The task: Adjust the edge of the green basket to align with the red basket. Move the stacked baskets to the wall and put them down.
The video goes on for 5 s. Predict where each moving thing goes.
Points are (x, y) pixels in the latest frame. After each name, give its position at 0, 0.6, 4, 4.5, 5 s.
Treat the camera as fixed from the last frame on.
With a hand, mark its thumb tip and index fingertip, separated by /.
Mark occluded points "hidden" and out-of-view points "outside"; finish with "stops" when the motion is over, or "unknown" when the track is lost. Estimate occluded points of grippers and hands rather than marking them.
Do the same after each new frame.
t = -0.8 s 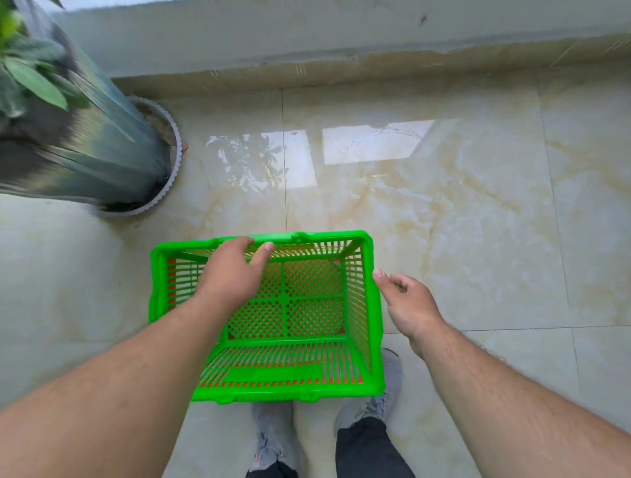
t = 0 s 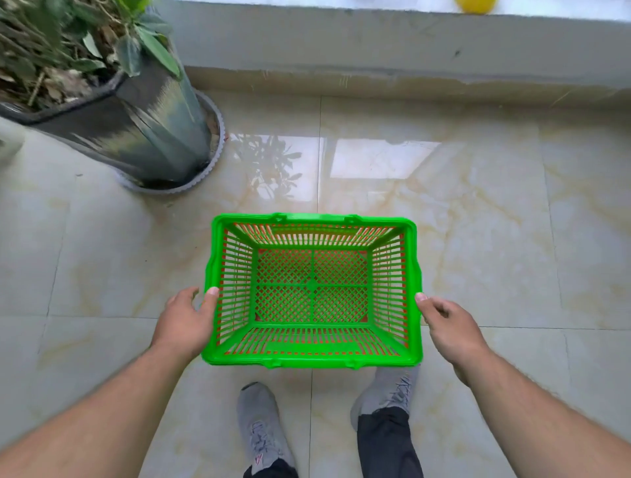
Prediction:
left hand: (213, 291)/(193, 295) (204, 284)/(209, 299) unknown
right hand: (416, 298)/(418, 317) (406, 282)/(418, 294) unknown

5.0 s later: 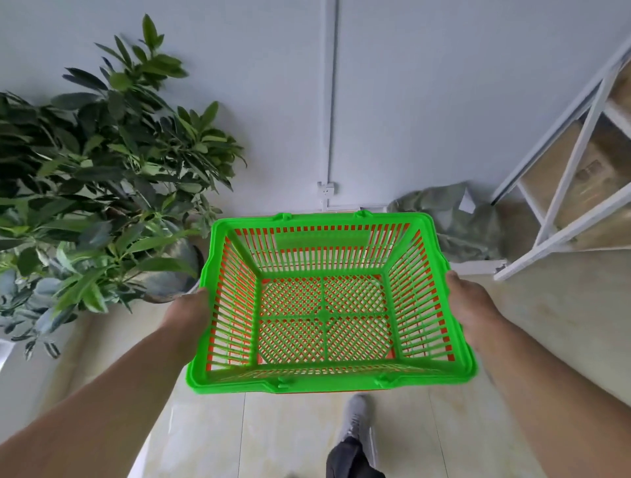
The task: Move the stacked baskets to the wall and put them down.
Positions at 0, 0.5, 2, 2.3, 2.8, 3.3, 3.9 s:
stacked green and red plastic baskets: (325, 306) (335, 249) (310, 211) (312, 216) (311, 226) stops
left hand: (202, 291)/(209, 302) (233, 240)/(245, 251) (249, 207)/(255, 210) (257, 216)/(263, 221) (262, 226)/(268, 231) (264, 225)/(270, 229) (268, 227)/(274, 230)
right hand: (448, 269)/(434, 293) (438, 215)/(430, 234) (375, 196)/(374, 212) (371, 205)/(368, 215) (362, 217)/(360, 225) (360, 217)/(356, 222) (357, 217)/(352, 222)

